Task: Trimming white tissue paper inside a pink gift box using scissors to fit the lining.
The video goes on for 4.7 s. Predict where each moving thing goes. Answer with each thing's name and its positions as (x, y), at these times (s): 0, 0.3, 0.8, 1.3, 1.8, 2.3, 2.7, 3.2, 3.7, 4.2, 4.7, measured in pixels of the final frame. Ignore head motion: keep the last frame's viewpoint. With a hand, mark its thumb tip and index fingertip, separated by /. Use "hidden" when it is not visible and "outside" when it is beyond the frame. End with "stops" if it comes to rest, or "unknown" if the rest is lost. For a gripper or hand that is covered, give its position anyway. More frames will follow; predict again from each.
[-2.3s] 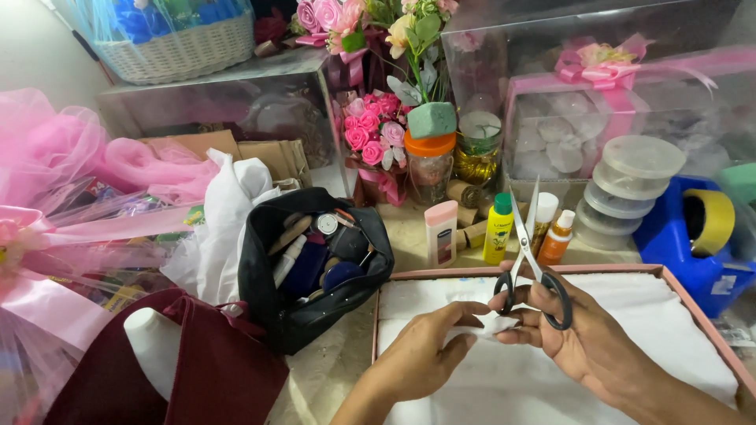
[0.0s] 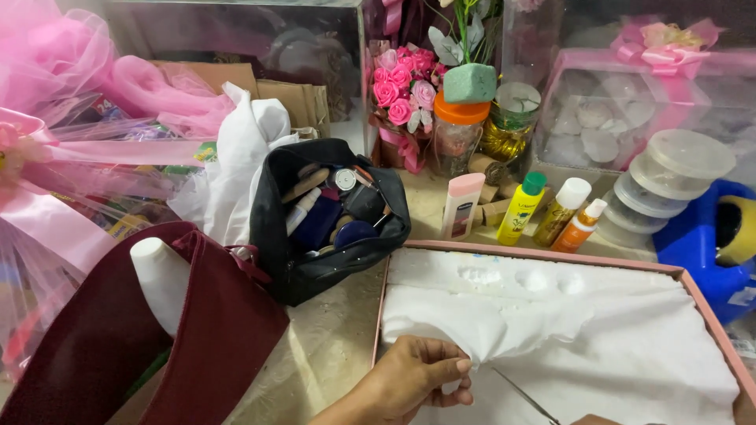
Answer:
black-handled scissors: hidden hidden hidden (541, 404) (555, 387) (551, 383) (550, 382) (550, 390) (537, 391) stops

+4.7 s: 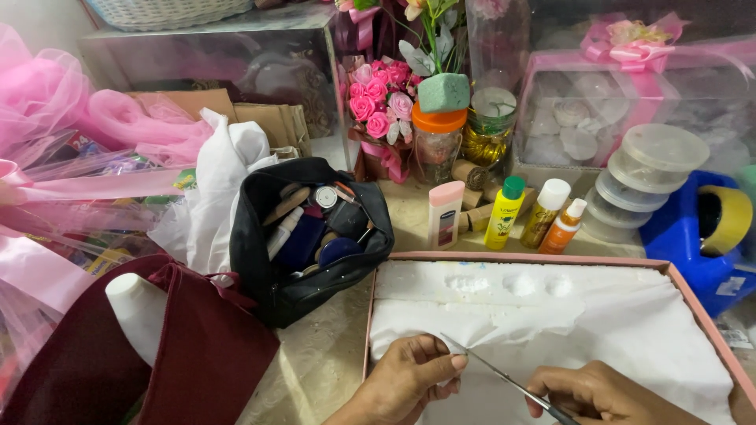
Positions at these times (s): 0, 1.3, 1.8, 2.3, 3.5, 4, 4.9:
black-handled scissors: (523, 391) (540, 385) (539, 379) (557, 356) (545, 331) (509, 333) (505, 345)
white tissue paper sheet: (546, 348) (540, 350) (546, 348) (540, 357) (503, 345) stops
left hand: (466, 358)/(450, 364) (469, 374)/(459, 356) (440, 342)/(443, 306) (453, 331)/(468, 310) (467, 282)/(462, 275) (475, 302)/(476, 295) (476, 310)/(482, 302)
right hand: (544, 411)/(537, 419) (569, 414)/(553, 420) (571, 392)/(546, 417) (613, 382)/(563, 402) (580, 391)/(574, 342) (537, 394)/(526, 326) (525, 424)/(530, 347)

